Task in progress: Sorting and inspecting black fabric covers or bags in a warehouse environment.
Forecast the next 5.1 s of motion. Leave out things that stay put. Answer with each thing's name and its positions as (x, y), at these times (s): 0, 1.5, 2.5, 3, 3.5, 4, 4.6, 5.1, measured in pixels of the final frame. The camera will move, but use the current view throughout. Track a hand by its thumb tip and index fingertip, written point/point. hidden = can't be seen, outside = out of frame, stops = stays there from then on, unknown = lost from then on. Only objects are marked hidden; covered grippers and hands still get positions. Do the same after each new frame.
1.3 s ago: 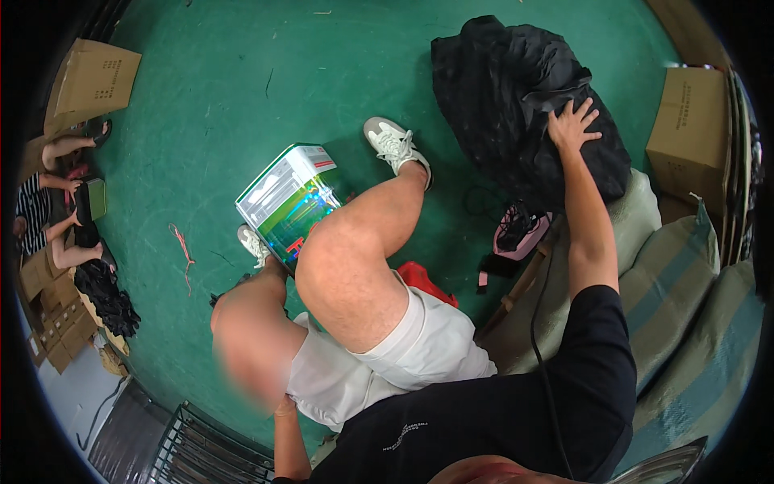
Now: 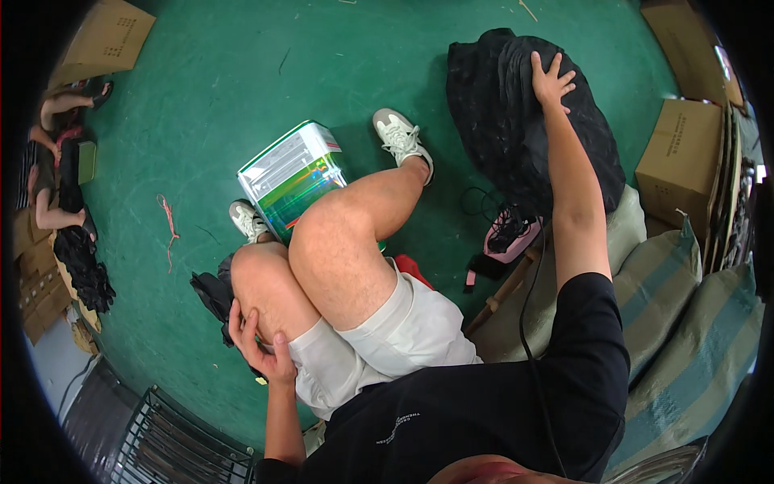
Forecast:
black fabric cover: hidden (330, 370) (330, 370) (330, 370) (330, 370) (330, 368) (332, 363) (230, 395)

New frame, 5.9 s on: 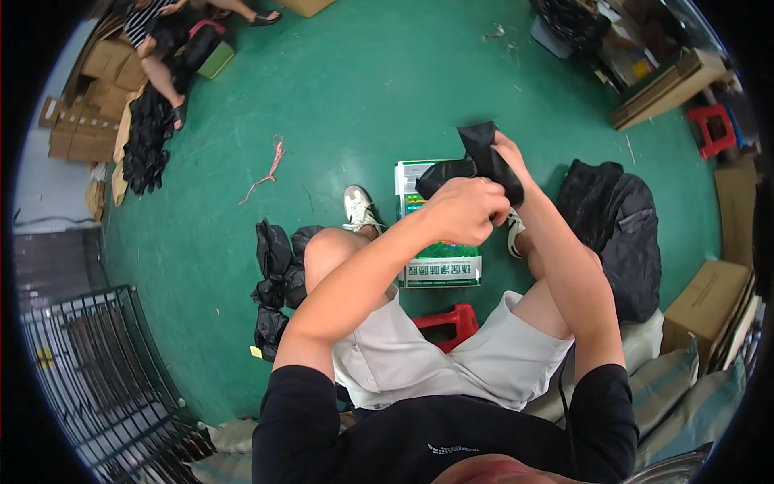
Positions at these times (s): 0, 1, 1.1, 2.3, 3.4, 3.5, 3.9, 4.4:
left hand: (486, 215)/(493, 214) (432, 151)/(444, 123) (433, 152)/(446, 125) (471, 147)/(452, 110) (450, 127)/(447, 133) (444, 115)/(437, 140) (431, 104)/(450, 122) (400, 95)/(442, 109)
right hand: (482, 147)/(473, 133) (501, 130)/(514, 118) (498, 136)/(513, 119) (520, 123)/(507, 121) (503, 131)/(493, 123) (498, 139)/(497, 137) (507, 142)/(502, 136) (515, 122)/(505, 119)

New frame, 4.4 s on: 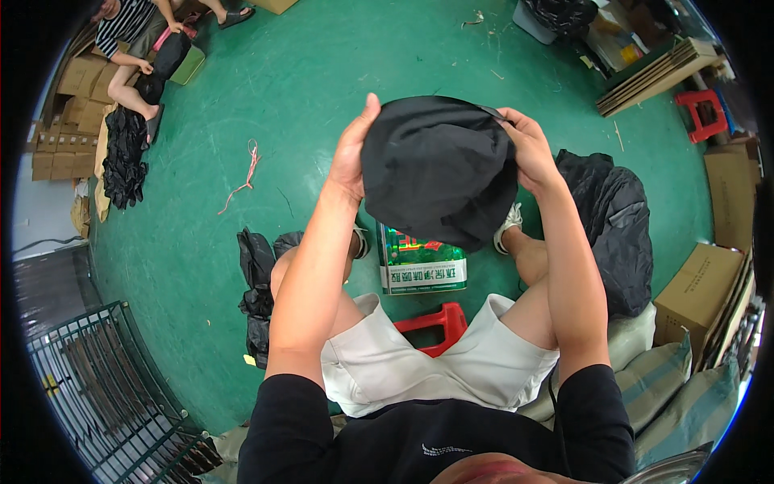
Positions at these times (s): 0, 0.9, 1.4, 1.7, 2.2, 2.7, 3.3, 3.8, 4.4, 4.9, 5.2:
black fabric cover: (438, 169) (452, 170) (453, 176) (439, 167) (454, 160) (461, 131) (455, 136) (448, 132) (452, 136) (433, 110) (428, 175)
left hand: (369, 99)/(416, 112) (392, 135)/(425, 136) (378, 120)/(405, 129) (374, 118)/(401, 123) (346, 101)/(377, 106) (382, 117)/(408, 105) (368, 118)/(398, 103) (375, 103)/(395, 92) (381, 106)/(388, 111) (350, 85)/(366, 81) (366, 155)/(373, 161)
right hand: (497, 120)/(486, 118) (519, 172)/(490, 133) (534, 184)/(490, 140) (498, 159)/(488, 149) (544, 131)/(518, 122) (551, 110)/(535, 99) (573, 110)/(527, 90) (519, 118)/(496, 113) (515, 107)/(501, 104) (518, 99)/(506, 88) (470, 160)/(467, 165)

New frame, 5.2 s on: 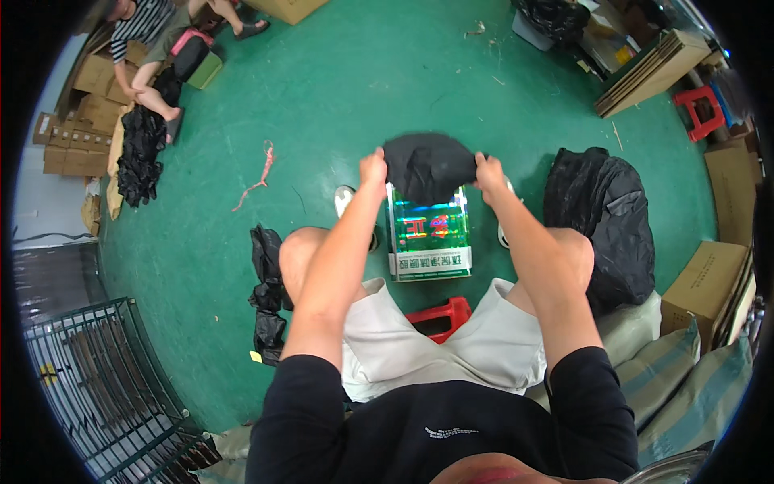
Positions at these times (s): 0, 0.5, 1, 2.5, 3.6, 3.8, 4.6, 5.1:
black fabric cover: (429, 167) (428, 204) (416, 191) (430, 134) (412, 202) (419, 205) (424, 206) (431, 210)
left hand: (371, 147)/(377, 154) (385, 230)/(382, 237) (383, 210)/(382, 208) (376, 128)/(374, 137) (380, 241)/(380, 247) (379, 231)/(382, 239) (384, 240)/(374, 243) (428, 225)/(410, 202)
right hand: (469, 152)/(466, 158) (476, 220)/(479, 229) (464, 207)/(462, 212) (473, 127)/(470, 129) (462, 242)/(463, 240) (464, 247)/(467, 248) (468, 242)/(479, 233) (531, 182)/(536, 177)

